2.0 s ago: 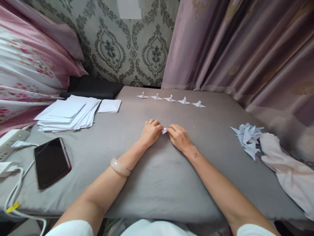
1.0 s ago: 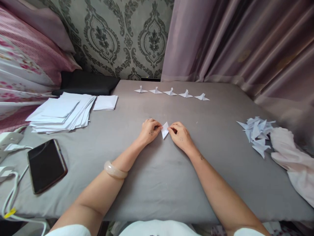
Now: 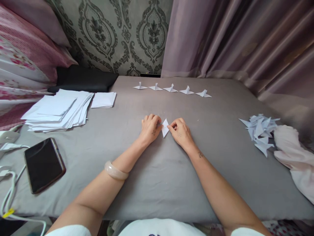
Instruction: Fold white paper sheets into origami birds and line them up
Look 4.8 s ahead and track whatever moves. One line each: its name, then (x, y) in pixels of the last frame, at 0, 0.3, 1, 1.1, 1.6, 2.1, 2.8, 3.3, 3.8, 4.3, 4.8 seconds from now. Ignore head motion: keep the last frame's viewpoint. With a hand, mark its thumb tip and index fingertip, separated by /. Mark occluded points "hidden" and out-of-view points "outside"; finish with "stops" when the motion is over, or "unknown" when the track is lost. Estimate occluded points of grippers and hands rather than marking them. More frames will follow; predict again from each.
partly folded white paper bird: (165, 128) (166, 128) (165, 128) (165, 128) (166, 128) (165, 127) (166, 129) (170, 134) (171, 125) (168, 123) (170, 126)
left hand: (161, 125)/(162, 124) (162, 129)/(166, 130) (155, 128)/(161, 129) (153, 127)/(160, 129) (156, 129)/(163, 129) (158, 129)/(161, 130) (162, 127)/(162, 127) (169, 128)/(166, 129) (166, 121)/(163, 118) (171, 127)/(171, 124) (169, 127)/(168, 127)
right hand: (169, 126)/(171, 128) (172, 126)/(172, 125) (173, 132)/(165, 129) (172, 132)/(165, 129) (174, 130)/(167, 126) (173, 134)/(167, 130) (175, 131)/(168, 124) (170, 131)/(172, 121) (176, 124)/(178, 122) (173, 125)/(176, 126) (172, 127)/(172, 127)

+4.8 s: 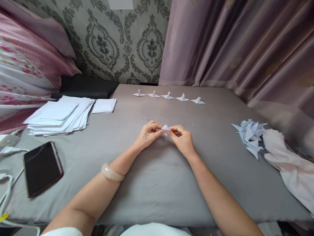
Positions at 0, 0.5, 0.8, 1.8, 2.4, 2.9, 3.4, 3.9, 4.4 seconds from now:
left hand: (165, 131)/(165, 131) (158, 137)/(162, 136) (161, 135)/(162, 135) (160, 132)/(160, 135) (160, 133)/(160, 134) (160, 135)/(165, 137) (157, 136)/(164, 137) (152, 134)/(159, 137) (157, 137)/(164, 136)
right hand: (168, 131)/(167, 131) (171, 137)/(165, 136) (168, 137)/(166, 136) (167, 133)/(169, 137) (167, 133)/(169, 137) (169, 133)/(168, 134) (170, 138)/(163, 136) (171, 138)/(165, 136) (172, 137)/(166, 134)

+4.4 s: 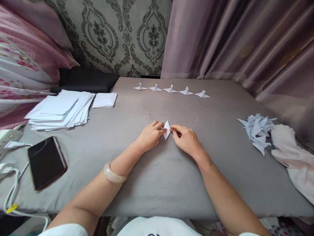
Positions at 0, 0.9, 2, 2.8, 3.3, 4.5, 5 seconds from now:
partly folded white paper bird: (167, 130) (168, 124) (172, 124) (170, 126) (171, 128) (171, 131) (169, 128)
left hand: (160, 133)/(167, 132) (166, 125)/(164, 126) (168, 125)/(166, 124) (169, 128)/(168, 126) (171, 129)/(169, 124) (171, 129)/(170, 128) (169, 127)/(167, 130)
right hand: (175, 132)/(169, 129) (180, 125)/(176, 122) (177, 125)/(174, 126) (173, 128)/(171, 127) (172, 129)/(171, 128) (173, 132)/(172, 130) (173, 127)/(171, 129)

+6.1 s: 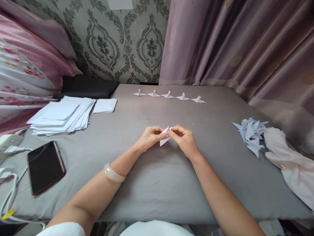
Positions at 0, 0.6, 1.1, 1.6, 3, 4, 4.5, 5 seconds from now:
left hand: (170, 136)/(169, 135) (171, 136)/(168, 138) (170, 134)/(171, 136) (170, 135)/(170, 138) (162, 133)/(163, 128) (161, 134)/(163, 135) stops

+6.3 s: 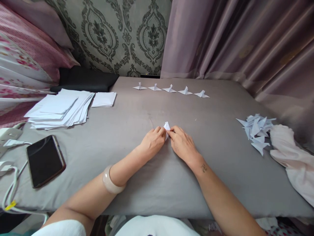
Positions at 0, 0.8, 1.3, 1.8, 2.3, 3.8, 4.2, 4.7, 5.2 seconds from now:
left hand: (162, 138)/(164, 136) (170, 135)/(168, 132) (168, 135)/(168, 131) (167, 131)/(164, 134) (163, 120)/(164, 125) (165, 132)/(166, 133) (165, 133)/(166, 134) (165, 132)/(165, 133) (165, 132)/(163, 134)
right hand: (171, 135)/(166, 134) (177, 134)/(170, 133) (174, 135)/(168, 133) (174, 132)/(169, 130) (168, 127)/(170, 125) (172, 133)/(170, 136) stops

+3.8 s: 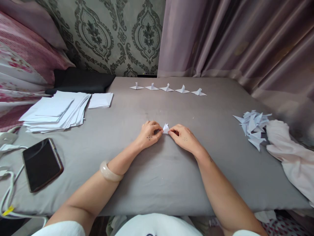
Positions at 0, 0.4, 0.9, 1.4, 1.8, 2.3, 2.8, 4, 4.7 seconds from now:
left hand: (163, 131)/(164, 132) (163, 132)/(164, 132) (163, 131)/(163, 132) (163, 131)/(161, 133) (163, 131)/(161, 133) (163, 130)/(162, 133) (163, 131)/(161, 133) (163, 140)/(165, 139) (158, 136)/(162, 138)
right hand: (170, 132)/(168, 135) (170, 133)/(169, 135) (170, 132)/(170, 135) (170, 131)/(170, 135) (170, 131)/(170, 134) (170, 131)/(170, 133) (170, 130)/(170, 133) (172, 136)/(166, 137) (175, 137)/(169, 139)

